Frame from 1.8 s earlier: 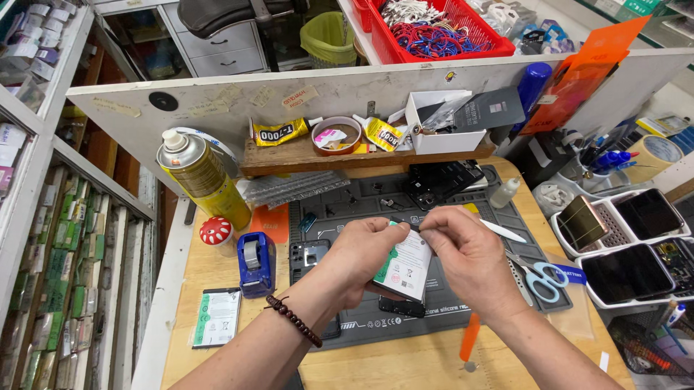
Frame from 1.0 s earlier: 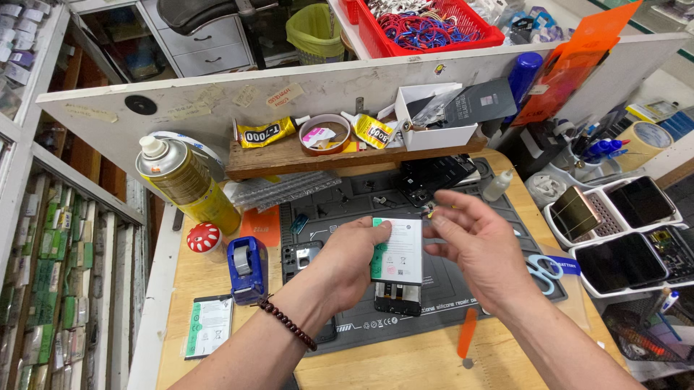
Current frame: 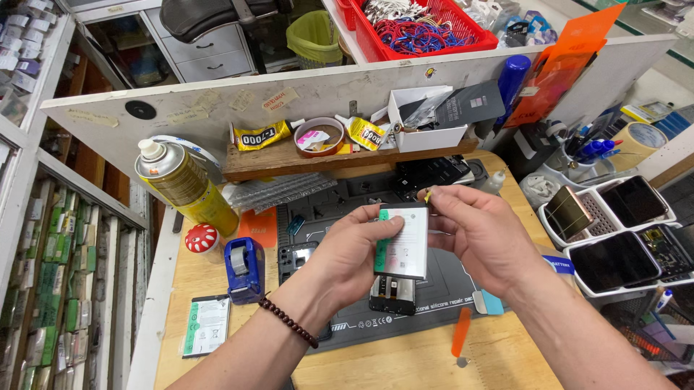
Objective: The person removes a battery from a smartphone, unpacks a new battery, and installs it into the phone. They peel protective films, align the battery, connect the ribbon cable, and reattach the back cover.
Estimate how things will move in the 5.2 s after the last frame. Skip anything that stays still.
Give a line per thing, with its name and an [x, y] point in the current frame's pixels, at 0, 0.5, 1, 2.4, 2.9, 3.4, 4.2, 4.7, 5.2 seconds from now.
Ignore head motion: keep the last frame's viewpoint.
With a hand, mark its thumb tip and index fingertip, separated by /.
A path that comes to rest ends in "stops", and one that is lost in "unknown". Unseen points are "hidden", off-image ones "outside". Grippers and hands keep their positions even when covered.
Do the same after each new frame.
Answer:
white and green phone battery: [401, 242] [400, 221] [449, 234] [399, 260] [400, 258] [399, 258] [401, 248] stops
opened smartphone with exposed circuit board: [394, 289] [394, 289] [397, 261] [398, 247] [399, 243] [397, 242] [398, 236] stops
left hand: [398, 220]/[397, 211] [396, 203]/[394, 192] [403, 276]/[382, 253] [367, 262]/[373, 246] [375, 267]/[379, 224] [375, 266]/[380, 227] [414, 269]/[400, 265] [416, 261]/[397, 261] [404, 262]/[394, 262]
right hand: [439, 195]/[426, 197] [427, 193]/[420, 196] [476, 223]/[470, 227] [412, 238]/[409, 238] [416, 243]/[413, 232] [413, 244]/[412, 232] [424, 234]/[419, 232] [411, 230]/[406, 224] [408, 233]/[400, 225]

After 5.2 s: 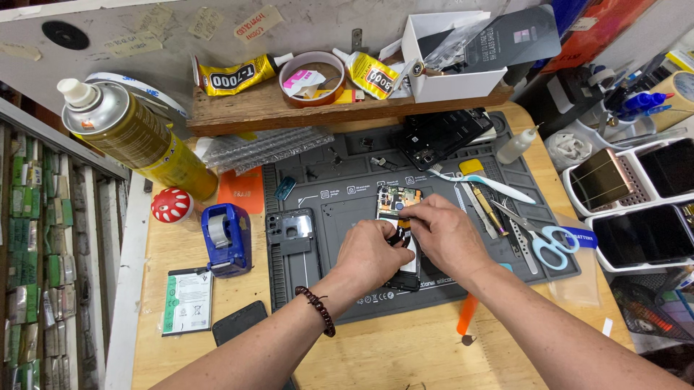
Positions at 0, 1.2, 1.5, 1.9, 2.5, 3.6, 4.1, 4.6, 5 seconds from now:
white and green phone battery: [406, 245] [410, 244] [413, 244] [413, 241] [414, 245] [415, 252] [413, 254] [416, 255] [413, 249]
opened smartphone with exposed circuit board: [400, 234] [404, 228] [405, 226] [407, 226] [409, 231] [412, 238] [412, 242] [412, 238] [408, 236]
left hand: [406, 258]/[395, 256] [401, 260]/[396, 249] [402, 259]/[396, 250] [403, 259]/[399, 251] [405, 259]/[400, 251] [417, 232]/[403, 195] [415, 225]/[401, 202] [417, 238]/[401, 215] [404, 240]/[399, 236]
right hand: [412, 223]/[403, 212] [410, 220]/[411, 219] [417, 219]/[415, 220] [418, 221]/[421, 221] [421, 219]/[427, 218] [422, 225]/[421, 222] stops

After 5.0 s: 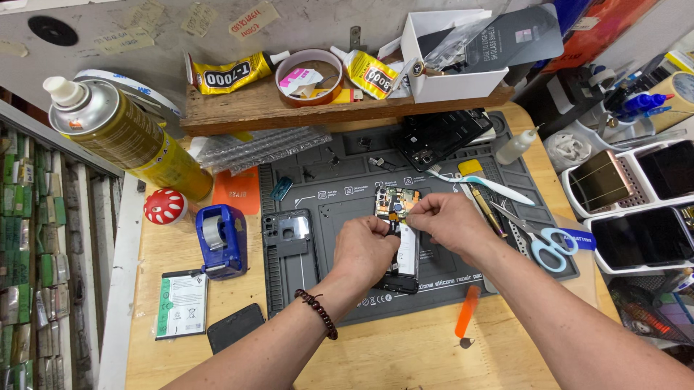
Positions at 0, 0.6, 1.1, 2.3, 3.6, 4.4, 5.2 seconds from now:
white and green phone battery: [406, 251] [406, 251] [406, 249] [402, 246] [386, 240] [384, 237] [398, 240]
opened smartphone with exposed circuit board: [400, 238] [401, 237] [400, 235] [401, 234] [388, 232] [385, 230] [396, 231]
left hand: [396, 242]/[392, 238] [397, 243]/[391, 245] [392, 254]/[392, 228] [391, 241]/[393, 227] [385, 235]/[370, 210] [383, 237]/[366, 205] [402, 255]/[390, 225]
right hand: [407, 221]/[411, 222] [411, 223]/[413, 222] [414, 223]/[413, 214] [412, 230]/[400, 212] [398, 230]/[392, 211] [399, 228]/[393, 216] [415, 225]/[408, 207]

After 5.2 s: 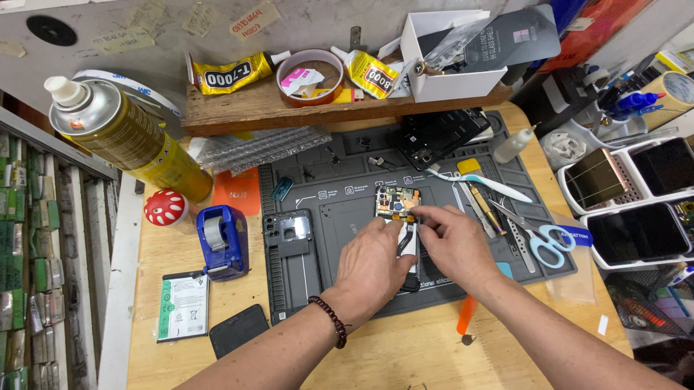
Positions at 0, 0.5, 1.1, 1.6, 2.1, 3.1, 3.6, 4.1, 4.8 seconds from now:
left hand: [411, 260]/[399, 230] [400, 254]/[398, 238] [399, 254]/[400, 250] [401, 252]/[404, 251] [401, 250]/[404, 249] [405, 246]/[401, 229] [405, 248]/[400, 227] [411, 245]/[414, 227] [413, 252]/[417, 231]
right hand: [422, 229]/[415, 211] [416, 223]/[412, 211] [417, 232]/[415, 223] [419, 232]/[417, 223] [419, 231]/[422, 229] [427, 221]/[425, 207] [410, 222]/[413, 212] [431, 217]/[429, 208] [434, 223]/[425, 210]

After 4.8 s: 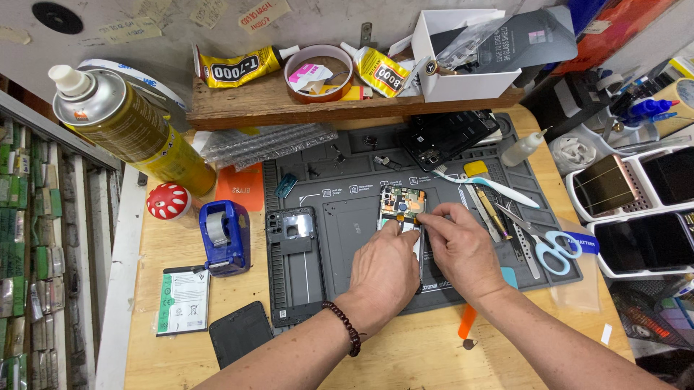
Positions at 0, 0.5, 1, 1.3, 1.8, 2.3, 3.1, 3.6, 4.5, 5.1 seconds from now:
white and green phone battery: [413, 243] [416, 247] [414, 244] [413, 245] [415, 246] [415, 250] [406, 249] [405, 247] [407, 251] [412, 257]
left hand: [408, 258]/[413, 237] [408, 259]/[410, 240] [407, 258]/[408, 238] [406, 258]/[408, 240] [406, 260]/[408, 241] [406, 259]/[409, 242] [393, 226]/[396, 222] [399, 228]/[400, 222] stops
right hand: [430, 229]/[422, 216] [427, 237]/[417, 216] [424, 236]/[415, 216] [421, 235]/[416, 220] [422, 233]/[415, 214] [423, 236]/[414, 215] [420, 240]/[425, 220] [413, 242]/[419, 220] [414, 237]/[420, 217] [421, 235]/[427, 228]

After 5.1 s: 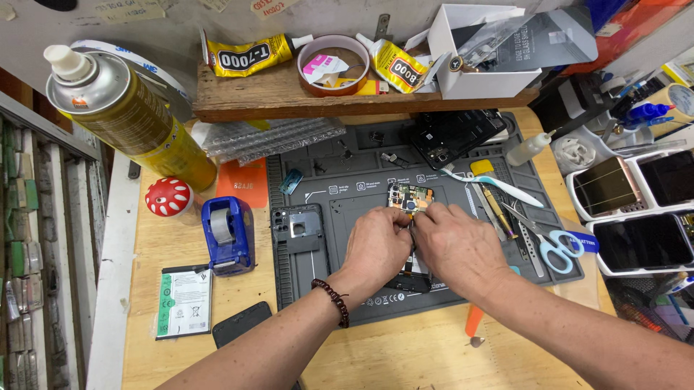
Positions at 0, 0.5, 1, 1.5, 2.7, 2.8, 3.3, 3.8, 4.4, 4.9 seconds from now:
white and green phone battery: [412, 259] [408, 249] [417, 250] [462, 224] [467, 231] [467, 230] [471, 226] [472, 229] [444, 212] [451, 209]
opened smartphone with exposed circuit board: [410, 235] [407, 239] [419, 236] [461, 200] [464, 212] [465, 209] [471, 207] [471, 210] [444, 200] [452, 203]
left hand: [401, 232]/[405, 223] [391, 221]/[380, 205] [424, 223]/[425, 214] [477, 177]/[466, 169] [477, 186]/[467, 178] [477, 183]/[477, 178] [476, 181]/[475, 174] [479, 179]/[477, 177] [438, 182]/[438, 168] [439, 212]/[439, 182]
right hand: [422, 236]/[427, 230] [428, 234]/[435, 214] [436, 217]/[436, 203] [490, 171]/[470, 149] [491, 179]/[469, 161] [494, 175]/[471, 159] [487, 175]/[476, 154] [489, 177]/[477, 161] [471, 180]/[448, 181] [480, 203]/[458, 200]

